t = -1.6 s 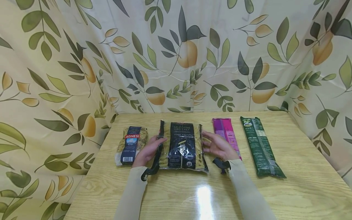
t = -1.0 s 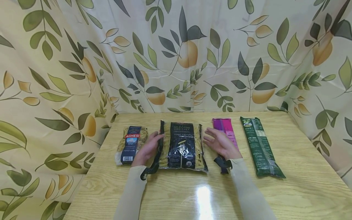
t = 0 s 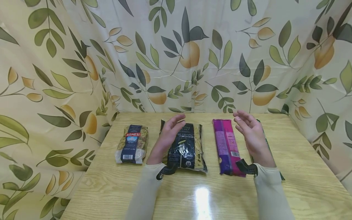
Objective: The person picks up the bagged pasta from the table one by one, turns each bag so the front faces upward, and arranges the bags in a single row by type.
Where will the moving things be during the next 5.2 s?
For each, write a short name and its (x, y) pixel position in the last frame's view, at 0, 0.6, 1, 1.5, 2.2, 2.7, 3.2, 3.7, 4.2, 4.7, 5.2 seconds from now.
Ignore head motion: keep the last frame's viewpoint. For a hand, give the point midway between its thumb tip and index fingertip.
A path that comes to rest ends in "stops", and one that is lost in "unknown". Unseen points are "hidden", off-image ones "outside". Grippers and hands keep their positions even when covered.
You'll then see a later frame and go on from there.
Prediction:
left hand: (191, 119) (217, 128) (219, 132) (225, 139) (229, 145) (230, 146) (230, 146) (229, 146) (230, 146) (230, 146) (234, 148)
right hand: (241, 114) (242, 117) (244, 120) (243, 126) (241, 130) (242, 130) (239, 131) (235, 131) (235, 130) (238, 130) (243, 130)

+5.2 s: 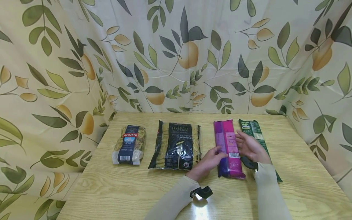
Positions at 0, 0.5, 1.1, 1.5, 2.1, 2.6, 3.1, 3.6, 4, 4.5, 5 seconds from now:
pink and purple spaghetti bag: (228, 148) (228, 147) (226, 147) (224, 146) (221, 146) (218, 145) stops
right hand: (241, 131) (241, 130) (235, 128) (233, 128) (230, 128) (226, 129) stops

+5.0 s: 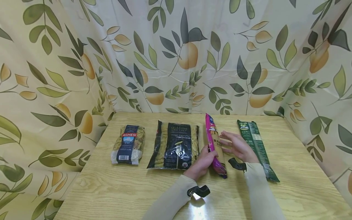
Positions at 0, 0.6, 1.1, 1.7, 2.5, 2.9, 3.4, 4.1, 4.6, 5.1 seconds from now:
left hand: (223, 150) (222, 148) (223, 149) (224, 148) (224, 149) (225, 148) (222, 144) (224, 138) (236, 137) (247, 140)
right hand: (226, 132) (225, 134) (226, 135) (232, 133) (231, 133) (232, 134) (233, 134) (258, 123) (268, 125) (277, 133)

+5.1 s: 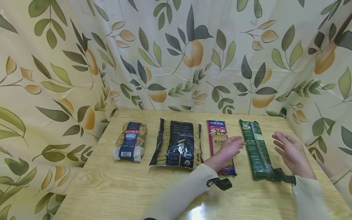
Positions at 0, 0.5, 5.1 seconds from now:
left hand: (250, 140) (256, 152) (264, 162)
right hand: (280, 133) (282, 143) (271, 148)

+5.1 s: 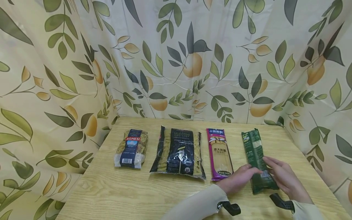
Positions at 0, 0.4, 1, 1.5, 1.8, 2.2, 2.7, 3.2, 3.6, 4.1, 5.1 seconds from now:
green spaghetti bag: (258, 160) (256, 159) (250, 158) (247, 157) (245, 157) (245, 157) (245, 156) (246, 157) (247, 157) stops
right hand: (269, 155) (265, 155) (258, 155) (257, 154) (257, 154) (263, 157) (257, 161) (258, 160) (262, 158) stops

